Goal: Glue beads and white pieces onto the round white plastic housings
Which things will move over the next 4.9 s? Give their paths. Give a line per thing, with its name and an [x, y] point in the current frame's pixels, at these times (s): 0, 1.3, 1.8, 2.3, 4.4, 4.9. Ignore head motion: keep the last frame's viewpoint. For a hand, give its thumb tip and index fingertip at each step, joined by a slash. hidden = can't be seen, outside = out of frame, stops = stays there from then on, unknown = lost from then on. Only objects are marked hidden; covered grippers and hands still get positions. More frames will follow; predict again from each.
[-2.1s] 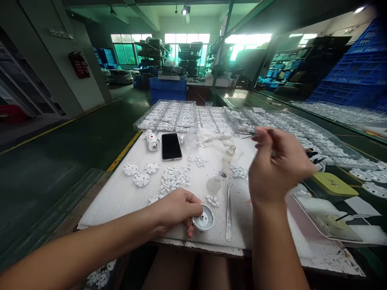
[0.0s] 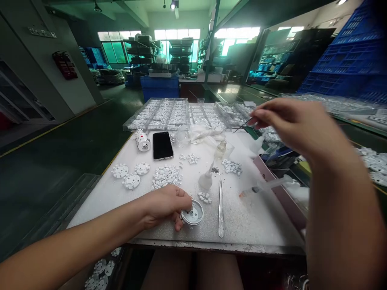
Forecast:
thin metal applicator rod: [244, 125] [247, 115] [213, 208] [211, 208] [243, 129] [227, 139]
right hand: [252, 113]/[247, 121] [253, 103]/[248, 110] [245, 222]/[231, 217] [227, 216]/[219, 214] [256, 119]/[249, 121] [232, 132]/[229, 132]

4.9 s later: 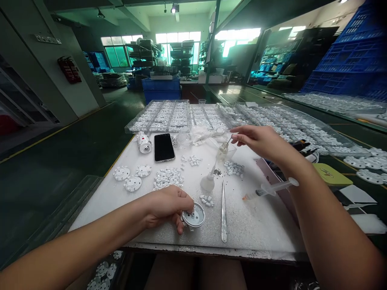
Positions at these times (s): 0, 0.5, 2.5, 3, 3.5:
round white plastic housing: [193, 215] [194, 211] [207, 217] stops
left hand: [193, 213]/[191, 216] [190, 211]/[194, 203] unknown
right hand: [234, 133]/[231, 133] [228, 220]/[228, 199] [211, 216]/[211, 211] stops

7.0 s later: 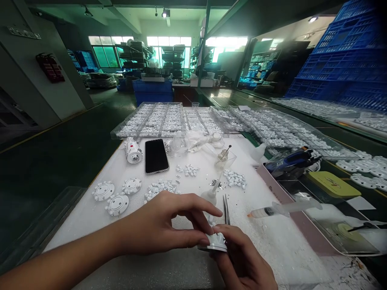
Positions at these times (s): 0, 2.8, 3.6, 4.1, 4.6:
round white plastic housing: [213, 242] [215, 235] [200, 234] [204, 242] [192, 233]
left hand: [207, 243]/[222, 216] [209, 239]/[217, 203] [197, 242]/[217, 214] [203, 244]/[213, 244] [188, 239]/[192, 232]
right hand: [217, 242]/[213, 230] [220, 234]/[221, 228] unknown

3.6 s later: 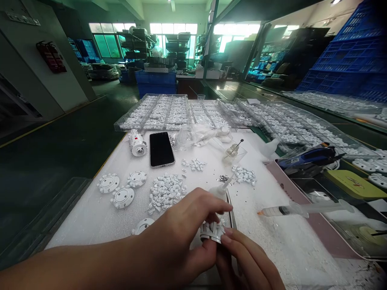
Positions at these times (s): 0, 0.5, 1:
round white plastic housing: [213, 233] [217, 241] [203, 231]
left hand: [208, 241]/[232, 213] [216, 244]/[227, 244] [198, 237]/[202, 230]

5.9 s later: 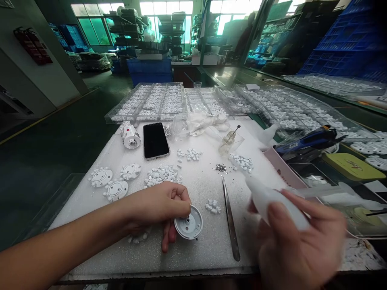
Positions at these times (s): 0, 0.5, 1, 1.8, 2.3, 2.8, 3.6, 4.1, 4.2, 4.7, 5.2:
thin metal applicator rod: [234, 133] [234, 133] [235, 133] [267, 218] [208, 227] [247, 244] [218, 229] [212, 226] [211, 227] [215, 225] [211, 225]

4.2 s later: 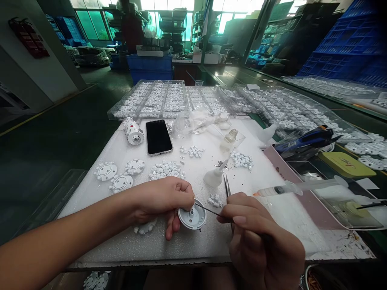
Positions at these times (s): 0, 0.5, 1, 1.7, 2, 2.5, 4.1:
round white plastic housing: [192, 215] [192, 215] [192, 215] [192, 216] [193, 217] [193, 217] [194, 186]
thin metal applicator rod: [219, 215] [222, 213] [218, 213] [280, 126] [247, 121] [237, 129] [237, 122]
left hand: [188, 211]/[195, 210] [188, 210]/[194, 209] [187, 210]/[194, 209] [187, 211]/[194, 210] [186, 213]/[194, 211] [187, 212]/[193, 209] [188, 187]/[198, 177]
right hand: [242, 229]/[234, 223] [252, 229]/[241, 220] [238, 228]/[233, 219] [329, 125]/[307, 127] [267, 105]/[259, 107] [242, 122]/[238, 124] [208, 189]/[204, 184]

